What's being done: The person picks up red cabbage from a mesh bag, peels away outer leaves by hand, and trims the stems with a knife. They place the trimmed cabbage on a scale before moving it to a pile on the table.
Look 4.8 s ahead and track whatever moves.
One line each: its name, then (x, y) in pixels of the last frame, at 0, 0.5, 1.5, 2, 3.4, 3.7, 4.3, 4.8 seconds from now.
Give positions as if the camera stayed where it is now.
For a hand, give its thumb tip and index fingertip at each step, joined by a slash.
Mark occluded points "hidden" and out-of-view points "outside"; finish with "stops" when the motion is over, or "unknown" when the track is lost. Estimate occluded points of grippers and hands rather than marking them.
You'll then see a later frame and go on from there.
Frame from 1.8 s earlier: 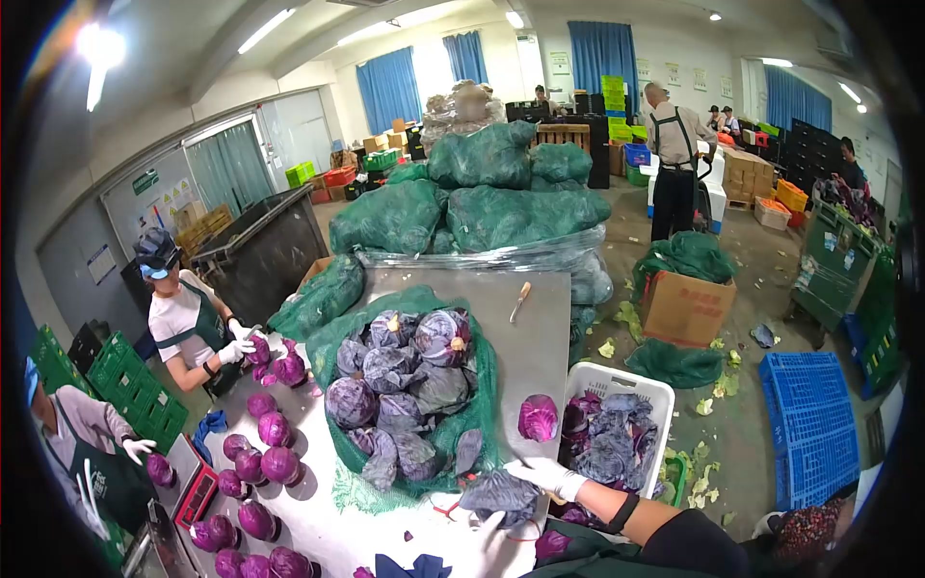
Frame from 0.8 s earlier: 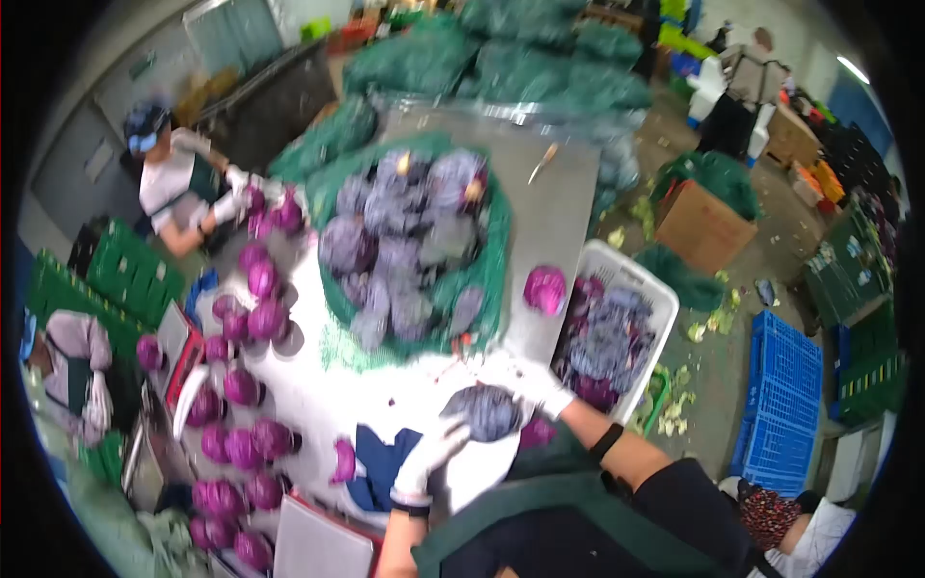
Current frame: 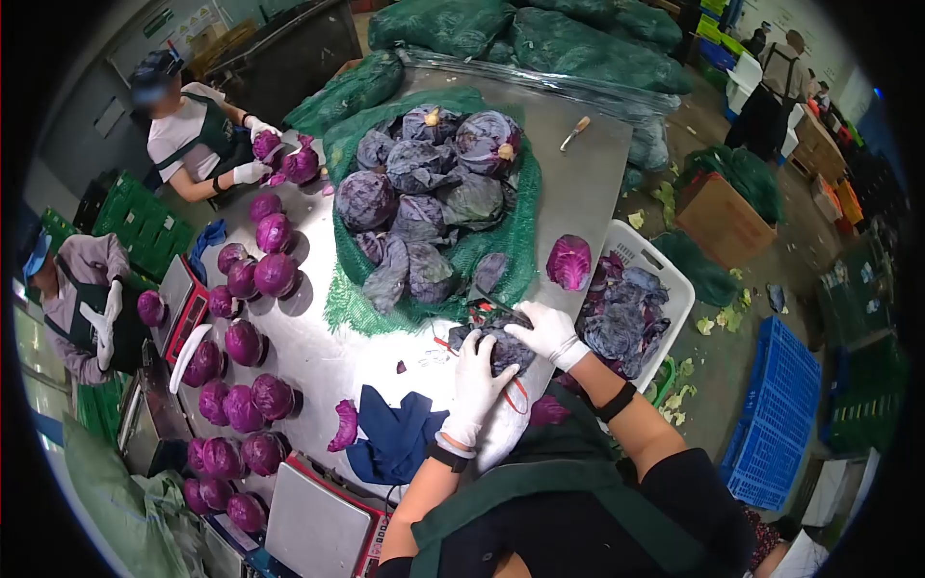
red cabbage: (499, 344) (498, 370) (500, 399) (507, 394) (451, 401) (459, 409) (484, 399) (464, 401)
wooden-handled knife: (494, 302) (485, 346) (504, 361) (513, 368) hidden (537, 333) (531, 421) (504, 385)
left hand: (512, 366)/(490, 337) (519, 396)/(478, 350) (519, 423)/(469, 382) (520, 417)/(473, 381) (446, 399)/(422, 375) (426, 396)/(440, 386) (436, 390)/(445, 369) (468, 425)/(438, 383)
right hand: (509, 331)/(520, 308) (516, 357)/(508, 342) (565, 385)/(557, 362) (530, 397)/(531, 390) (520, 363)/(513, 361) (565, 313)/(557, 306) (519, 391)/(500, 389) (505, 403)/(491, 376)

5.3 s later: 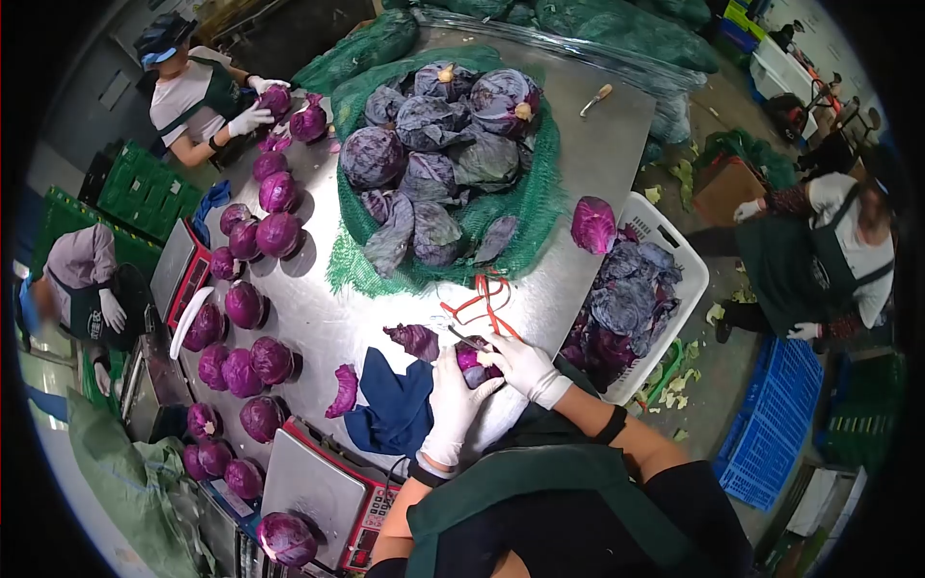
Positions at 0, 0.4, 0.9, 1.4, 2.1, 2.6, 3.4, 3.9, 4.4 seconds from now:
red cabbage: (476, 363) (486, 376) (496, 378) (484, 375) (478, 373) (491, 373) (459, 363) (417, 373) (227, 406)
wooden-handled knife: (471, 342) (525, 341) (511, 357) (521, 342) (536, 343) (526, 353) (551, 297) (571, 250) (572, 291)
left hand: (502, 383)/(452, 346) (498, 400)/(458, 357) (514, 404)/(466, 363) (501, 392)/(458, 360) (491, 393)/(453, 360) (491, 396)/(459, 353) (416, 371)/(436, 345) (405, 372)/(442, 353) (229, 419)/(239, 388)
right hand: (489, 358)/(480, 351) (514, 323)/(512, 318) (511, 380)/(525, 356) (520, 356)/(525, 345) (521, 364)/(524, 358) (514, 371)/(520, 357) (552, 334)/(550, 299) (562, 301)/(569, 254) (570, 304)/(563, 288)

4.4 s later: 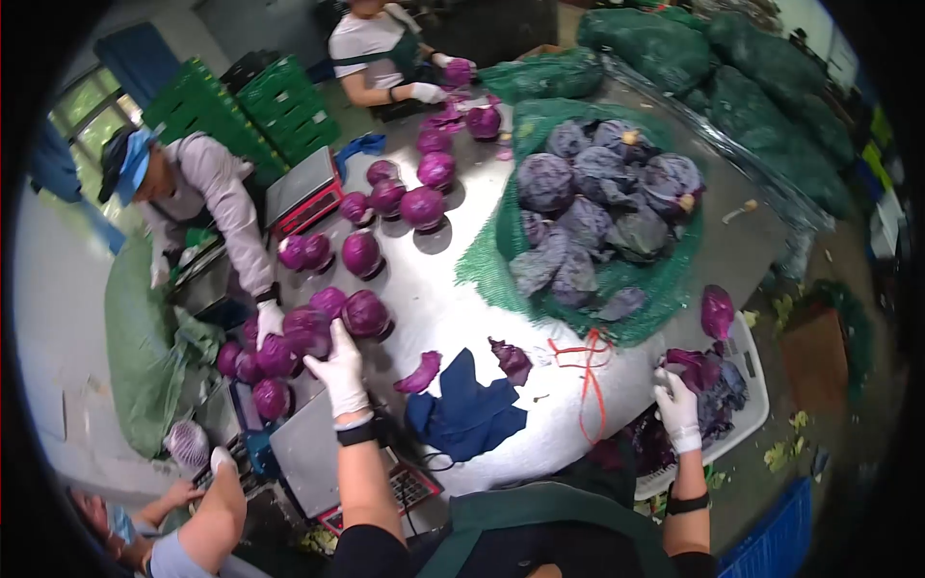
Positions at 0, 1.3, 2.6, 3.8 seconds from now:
red cabbage: (306, 332) (345, 311) stops
red cabbage: (574, 275) (586, 371) (581, 434) (552, 421)
wooden-handled knife: (665, 379) (563, 352) (596, 432) hidden
left hand: (301, 345)/(325, 323) (555, 358)/(564, 329) (586, 462)/(566, 403) (552, 435)/(534, 391)
right hand: (659, 388)/(659, 372) (554, 378)/(560, 382) (600, 450)/(605, 448) (593, 400)/(594, 398)

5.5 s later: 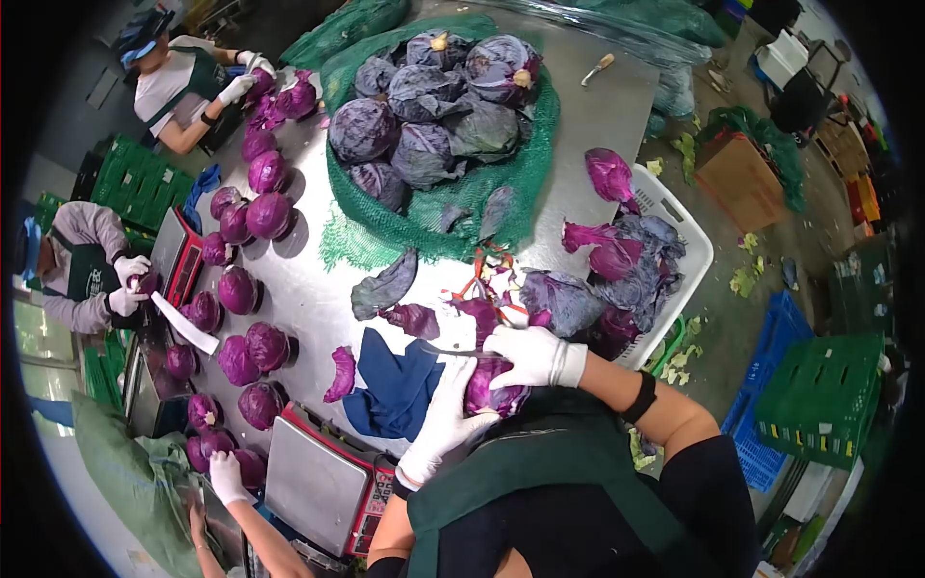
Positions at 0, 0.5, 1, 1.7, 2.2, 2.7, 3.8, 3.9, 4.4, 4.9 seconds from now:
red cabbage: (494, 386) (464, 362) (459, 367) (470, 358) (461, 363) (472, 379) (485, 344) (491, 345) (483, 350) (484, 353)
wooden-handled knife: (465, 353) (493, 376) (515, 341) (548, 282) (579, 264) hidden (502, 308) (501, 304) (524, 289) (545, 275)
left hand: (502, 417)/(471, 358) (459, 363)/(433, 344) (455, 376)/(427, 359) (431, 348)/(448, 330) (418, 354)/(438, 335) (446, 357)/(458, 338) (510, 367)/(466, 311) (513, 374)/(470, 316) (509, 377)/(457, 326) (494, 384)/(460, 317)
right hand: (492, 378)/(491, 353) (505, 376)/(504, 361) (526, 351)/(534, 348) (537, 320)/(544, 308) (564, 293)/(567, 272) (552, 310)/(557, 287) (523, 324)/(519, 300) (523, 318)/(518, 302) (534, 327)/(537, 293) (534, 308)/(536, 293)

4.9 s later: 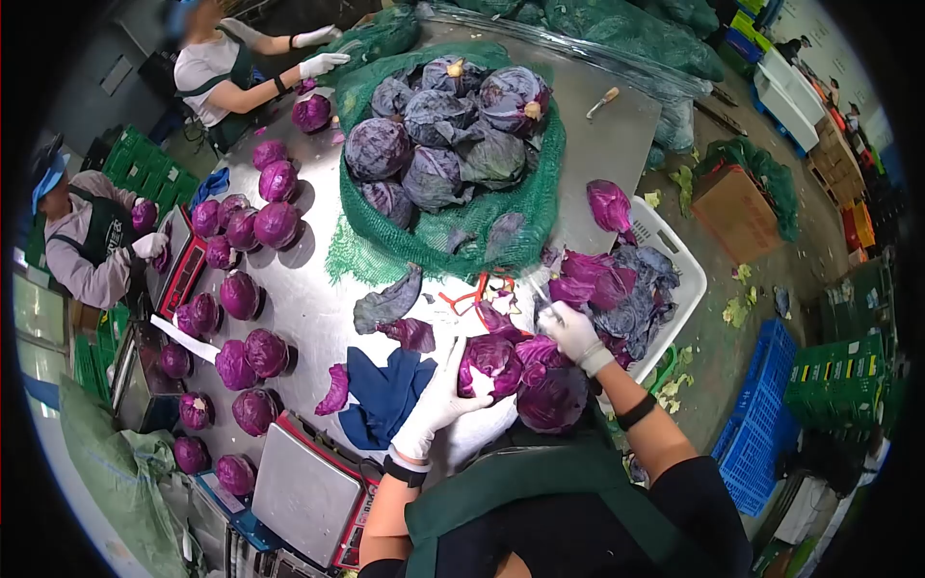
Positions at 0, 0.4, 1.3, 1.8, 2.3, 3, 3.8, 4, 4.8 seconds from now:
red cabbage: (490, 367) (493, 366) (489, 358) (505, 361) (483, 379) (393, 362) (197, 416) stops
red cabbage: (513, 100) (513, 100) (513, 100) (513, 100) (513, 100) (513, 100) (513, 100) (513, 100) (526, 258)
wooden-handled knife: (545, 299) (502, 323) (504, 325) (505, 326) (514, 308) (467, 330) (500, 152) (467, 146) (626, 316)
left hand: (493, 401)/(462, 335) (487, 405)/(473, 336) (462, 367)/(451, 334) (499, 391)/(482, 331) (484, 410)/(459, 354) (374, 370)/(399, 346) (271, 334)/(280, 314) (414, 329)/(376, 292) (481, 268)/(468, 253)
right hand: (534, 330)/(536, 316) (511, 348)/(510, 328) (549, 354)/(559, 350) (526, 349)/(515, 329) (521, 338)/(525, 320) (480, 363)/(474, 335) (502, 190)/(512, 153) (476, 178)/(486, 122) (607, 337)/(605, 326)

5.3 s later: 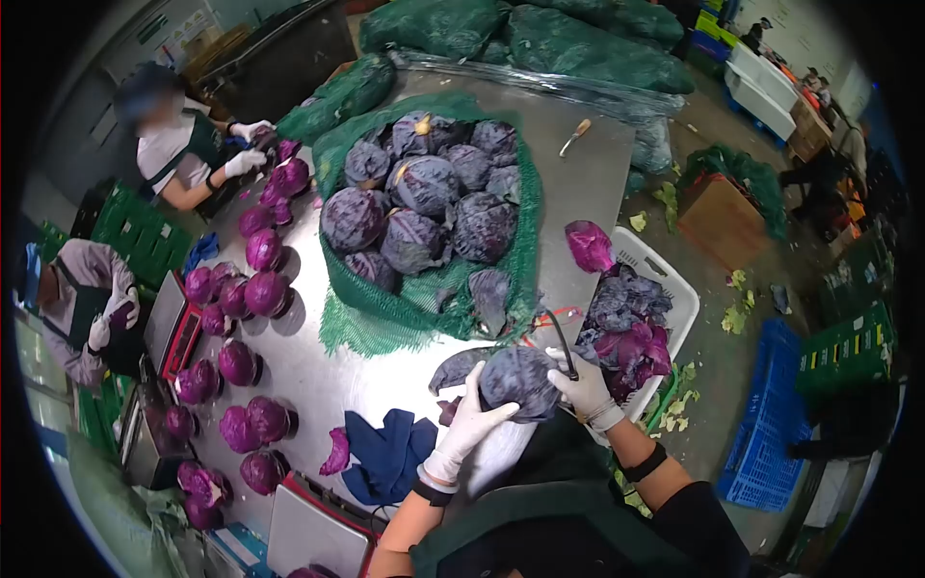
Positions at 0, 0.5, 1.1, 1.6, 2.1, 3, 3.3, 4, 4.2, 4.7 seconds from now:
red cabbage: (519, 381) (491, 398) (502, 405) (504, 407) (464, 448) (486, 432) (488, 428) (486, 435) (489, 436) (485, 443)
wooden-handled knife: (559, 341) (514, 350) (522, 397) (523, 382) (536, 373) (594, 327) hidden hidden hidden (483, 418)
left hand: (520, 408)/(487, 362) (497, 420)/(467, 373) (521, 427)/(473, 384) (523, 427)/(482, 377) (454, 454)/(429, 437) (485, 440)/(450, 413) (491, 432)/(459, 405) (495, 451)/(461, 414) (506, 452)/(463, 420) (493, 463)/(450, 418)
right hand: (545, 378)/(550, 355) (526, 356)/(523, 341) (543, 415)/(540, 404) (540, 402)/(537, 394) (561, 390)/(562, 387) (600, 350)/(593, 330) (509, 425)/(508, 400) (517, 417)/(516, 391) (502, 430)/(504, 408) (505, 426)/(509, 384)

